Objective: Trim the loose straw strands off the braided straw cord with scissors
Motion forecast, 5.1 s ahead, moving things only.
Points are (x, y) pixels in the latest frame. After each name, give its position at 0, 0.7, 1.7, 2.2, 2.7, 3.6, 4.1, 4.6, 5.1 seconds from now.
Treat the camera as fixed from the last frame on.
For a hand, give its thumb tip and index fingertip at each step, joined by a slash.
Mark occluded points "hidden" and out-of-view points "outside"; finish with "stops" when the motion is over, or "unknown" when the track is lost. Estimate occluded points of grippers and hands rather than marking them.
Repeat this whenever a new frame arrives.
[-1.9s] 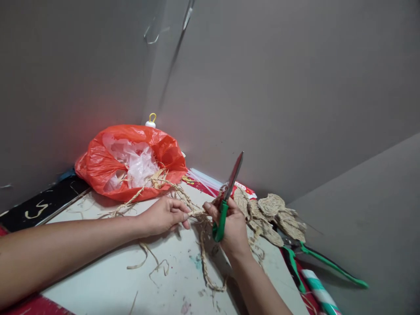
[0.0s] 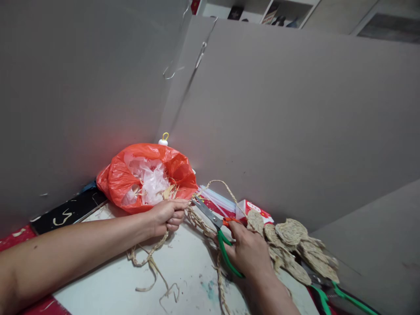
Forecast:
right hand: (218, 232)/(225, 225) (216, 234)/(220, 227) (217, 232)/(223, 226) (215, 232)/(221, 228) (216, 233)/(223, 231) (214, 234)/(220, 225) (213, 232)/(219, 227) (215, 233)/(221, 229) (216, 235)/(221, 233)

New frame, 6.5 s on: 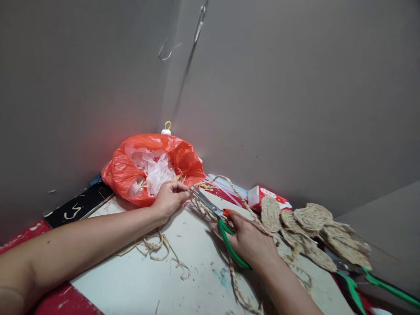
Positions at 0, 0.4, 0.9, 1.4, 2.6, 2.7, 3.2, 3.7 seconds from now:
large scissors with green and orange handles: (220, 215) (220, 217) (235, 215) (228, 214) (218, 214) stops
right hand: (217, 222)/(226, 222) (218, 225)/(226, 228) (227, 218)/(232, 215) (226, 221)/(232, 213) (215, 221)/(222, 220) (216, 221)/(221, 220) (218, 222)/(223, 212) (219, 221)/(225, 214)

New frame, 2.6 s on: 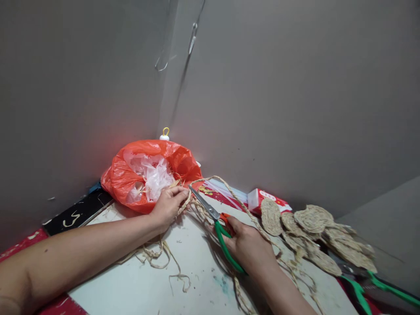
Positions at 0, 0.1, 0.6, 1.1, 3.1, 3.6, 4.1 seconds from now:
large scissors with green and orange handles: (218, 219) (218, 218) (220, 218) (221, 219) hidden (220, 234) (220, 233)
braided straw cord: (198, 209) (198, 209) (201, 211) (201, 212) (202, 237) (196, 235) (197, 239)
left hand: (193, 193)/(191, 196) (194, 194)/(192, 197) (197, 197)/(191, 195) (196, 200)/(191, 198) (189, 223)/(187, 224) (185, 227)/(177, 222) (187, 228)/(188, 220)
right hand: (215, 226)/(222, 225) (216, 226)/(222, 225) (218, 227)/(222, 217) (219, 226)/(225, 219) unknown

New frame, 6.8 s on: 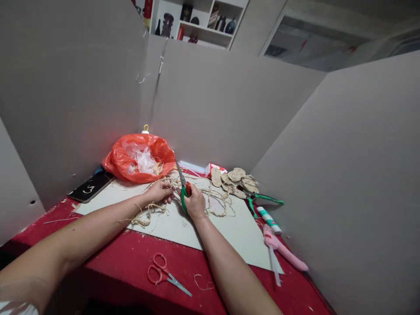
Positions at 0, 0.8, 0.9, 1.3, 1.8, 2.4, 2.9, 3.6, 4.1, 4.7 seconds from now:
large scissors with green and orange handles: (184, 186) (184, 186) (184, 185) (185, 184) (183, 186) (182, 185) (182, 186) (186, 187) (189, 188) (193, 188)

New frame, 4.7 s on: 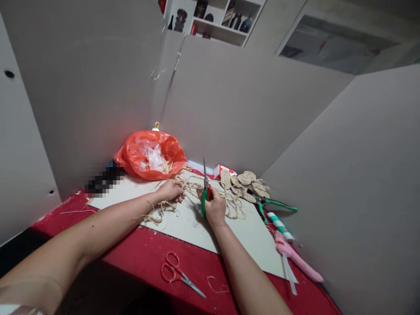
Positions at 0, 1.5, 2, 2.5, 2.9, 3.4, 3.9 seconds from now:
large scissors with green and orange handles: (205, 187) hidden (260, 176) (251, 176) (223, 178) (247, 180) (218, 180)
braided straw cord: (191, 192) (195, 188) (202, 189) (199, 190) (189, 189) stops
left hand: (183, 193)/(184, 191) (186, 188)/(183, 189) (184, 184)/(181, 183) (182, 183)/(179, 183) (178, 178)/(178, 178) (178, 181)/(180, 181) (180, 177)/(182, 176)

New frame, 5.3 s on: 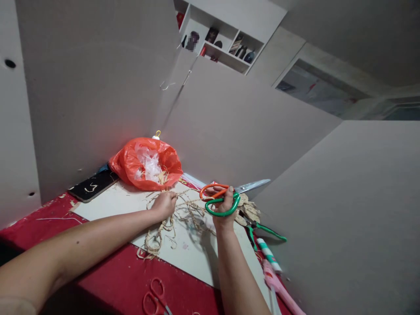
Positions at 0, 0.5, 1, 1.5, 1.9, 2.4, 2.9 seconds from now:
large scissors with green and orange handles: (231, 193) (212, 194) (209, 194) (226, 199) (236, 194) (211, 183) (264, 185)
braided straw cord: (186, 208) (173, 205) (181, 208) (181, 210) (183, 207) (188, 210) (191, 203)
left hand: (176, 200)/(176, 206) (172, 179)/(173, 182) (183, 197)/(187, 199) (171, 187)/(174, 187) (181, 187)/(182, 188) (197, 195)/(192, 203) (183, 182)/(175, 182)
right hand: (231, 188)/(216, 188) (201, 191)/(199, 195) (197, 191)/(192, 192) (227, 192)/(213, 192) (221, 188)/(221, 191) (199, 188)/(204, 188) (246, 181)/(256, 187)

